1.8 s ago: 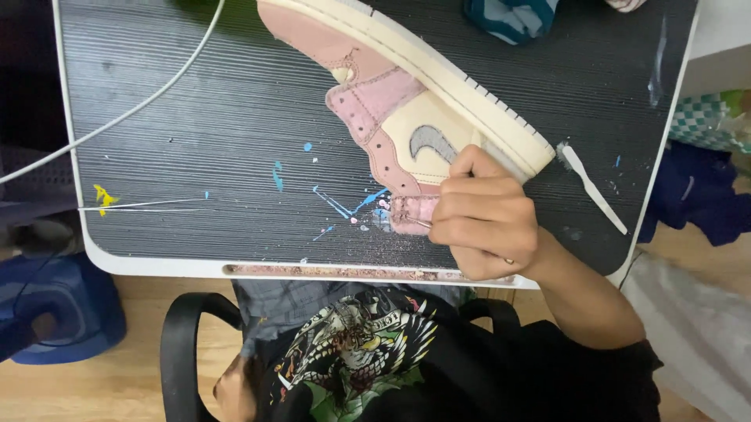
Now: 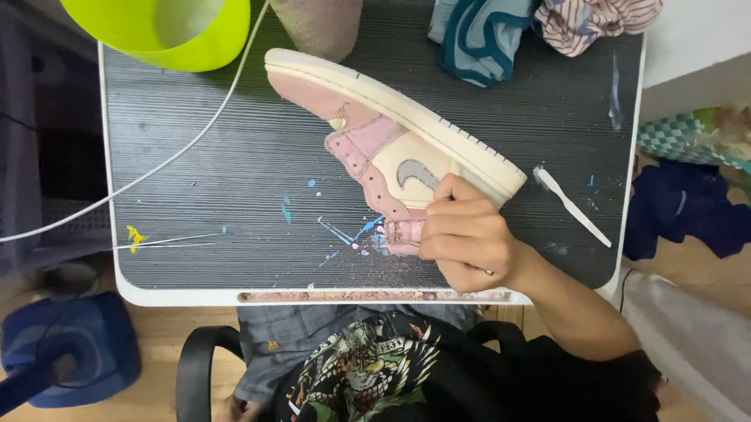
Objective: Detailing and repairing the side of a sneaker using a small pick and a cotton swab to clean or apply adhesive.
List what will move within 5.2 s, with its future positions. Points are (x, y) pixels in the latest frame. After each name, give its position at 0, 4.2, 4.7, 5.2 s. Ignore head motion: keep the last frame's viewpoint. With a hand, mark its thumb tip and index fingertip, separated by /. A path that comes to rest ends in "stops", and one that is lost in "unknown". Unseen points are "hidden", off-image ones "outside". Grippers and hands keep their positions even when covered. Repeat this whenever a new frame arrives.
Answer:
thin metal pick: (448, 258) (467, 226) (493, 242) (493, 250)
white and blue vape device: hidden hidden (369, 420) (420, 402)
right hand: (433, 225)/(425, 259) (445, 209)/(426, 216) (475, 204)/(466, 229) (473, 220)/(475, 244)

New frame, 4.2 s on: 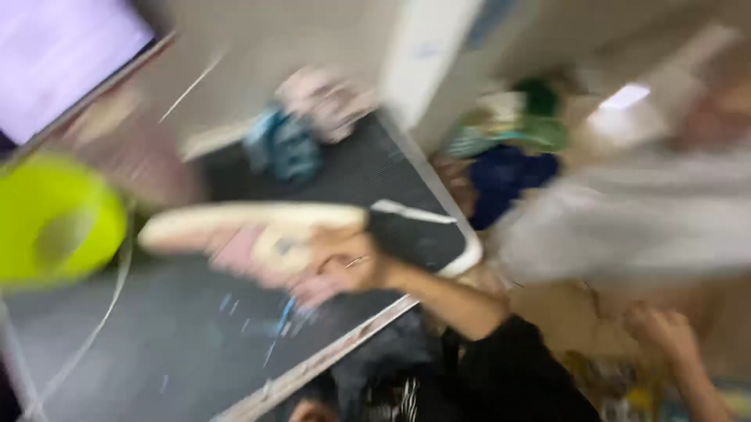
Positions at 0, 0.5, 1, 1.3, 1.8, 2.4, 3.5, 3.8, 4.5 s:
thin metal pick: (343, 265) (356, 262) (360, 267) (354, 270) (354, 267) (354, 267) (340, 278) (346, 270) (396, 234)
white and blue vape device: hidden outside (368, 403) (369, 403) (367, 402) (359, 400) (364, 388) (371, 389) (395, 355)
right hand: (320, 263)/(312, 276) (332, 246)/(339, 266) (336, 257)/(351, 272) (332, 255)/(344, 272) (330, 253)/(342, 272) (332, 256)/(341, 273) (313, 259)/(327, 285) (321, 258)/(333, 277) (379, 235)/(384, 237)

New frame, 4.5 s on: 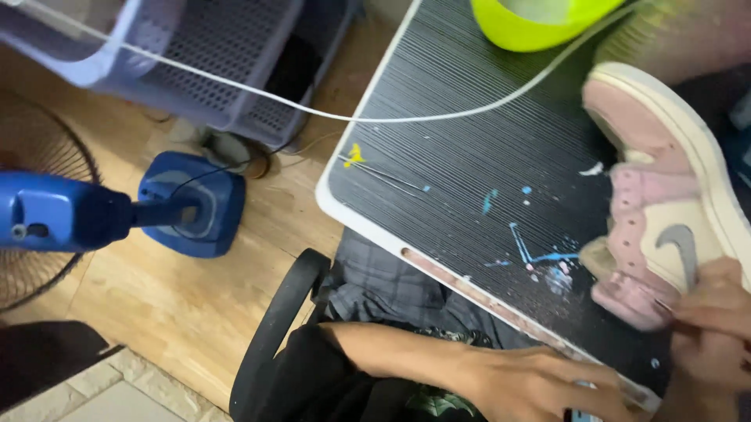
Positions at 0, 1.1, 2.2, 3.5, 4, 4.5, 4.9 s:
pink and cream high-top sneaker: (669, 202) (669, 202) (669, 202) (669, 202) (655, 208) (680, 213) (698, 193)
thin metal pick: (699, 326) (699, 314) hidden hidden hidden outside (710, 328)
white and blue vape device: (582, 408) (555, 391) outside hidden hidden hidden hidden
left hand: (586, 421)/(624, 417) (565, 400)/(592, 404) outside (546, 285)/(553, 275) (603, 270)/(593, 259) (646, 278)/(631, 282) (636, 270)/(629, 297)
right hand: (684, 304)/(675, 307) (704, 303)/(689, 317) (713, 351)/outside unknown

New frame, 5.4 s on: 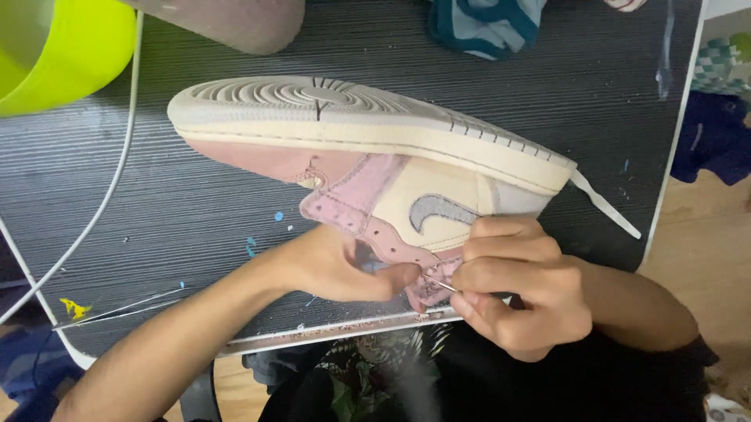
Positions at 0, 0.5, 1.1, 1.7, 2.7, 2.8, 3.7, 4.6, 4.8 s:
pink and cream high-top sneaker: (381, 173) (379, 171) (377, 169) (398, 183) stops
thin metal pick: (475, 300) (475, 299) (461, 293) (430, 340) (434, 326) stops
left hand: (415, 273)/(430, 266) (409, 277)/(412, 277) (434, 309)/(453, 255) (389, 330)/(370, 315) (392, 322)/(368, 305) stops
right hand: (452, 288)/(516, 308) (450, 285)/(506, 309) (457, 272)/(500, 305) (396, 320)/(436, 336) (410, 331)/(450, 324) (404, 331)/(442, 325) (404, 325)/(442, 327) (410, 333)/(449, 330) (403, 326)/(448, 328)

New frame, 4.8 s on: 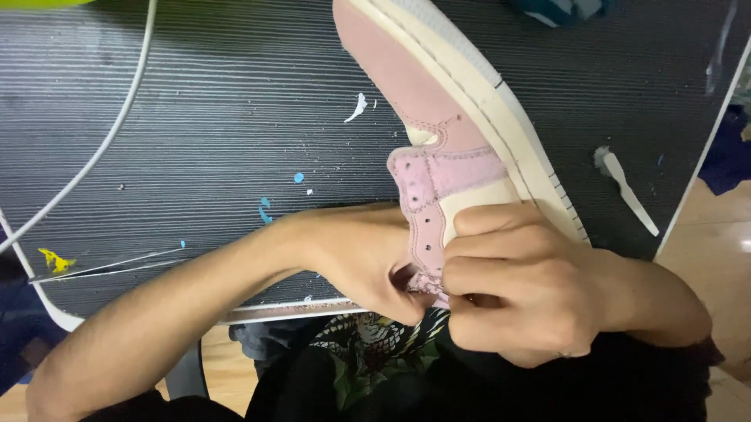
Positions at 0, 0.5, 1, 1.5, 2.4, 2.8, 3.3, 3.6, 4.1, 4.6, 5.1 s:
right hand: (464, 311)/(499, 315) (479, 318)/(501, 311) (464, 303)/(481, 305) (468, 304)/(490, 302) (465, 297)/(497, 305) (474, 299)/(509, 306) (475, 305)/(503, 306) (462, 298)/(497, 303) (472, 303)/(501, 305) (480, 305)/(510, 307) (471, 304)/(497, 304)

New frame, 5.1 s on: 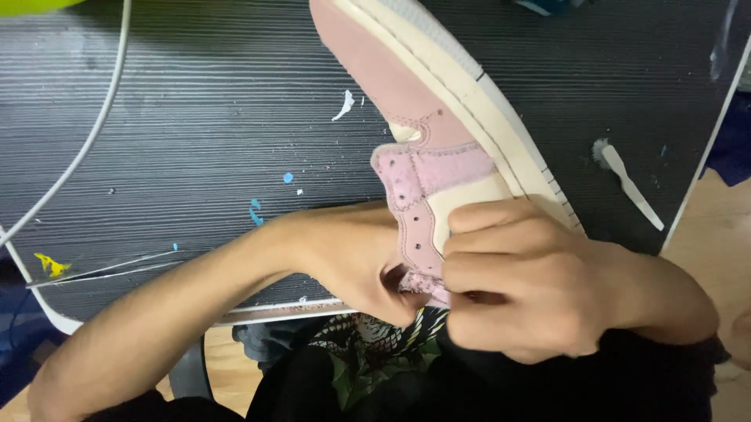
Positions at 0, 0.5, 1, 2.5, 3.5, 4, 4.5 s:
pink and cream high-top sneaker: (448, 150) (452, 152) (453, 151) (443, 152) (448, 154) (461, 193) (461, 193)
thin metal pick: (486, 311) (489, 314) (494, 313) (519, 319) (530, 329) (541, 321) (539, 313)
left hand: (410, 302)/(392, 283) (408, 299)/(397, 285) (409, 301)/(394, 281) (406, 299)/(389, 277) (404, 302)/(391, 286) (287, 286)/(324, 308) unknown
right hand: (458, 308)/(488, 307) (456, 305)/(499, 311) (457, 306)/(495, 310) (490, 316)/(538, 317) (502, 327)/(535, 322) (490, 283)/(523, 317) (483, 286)/(507, 319)

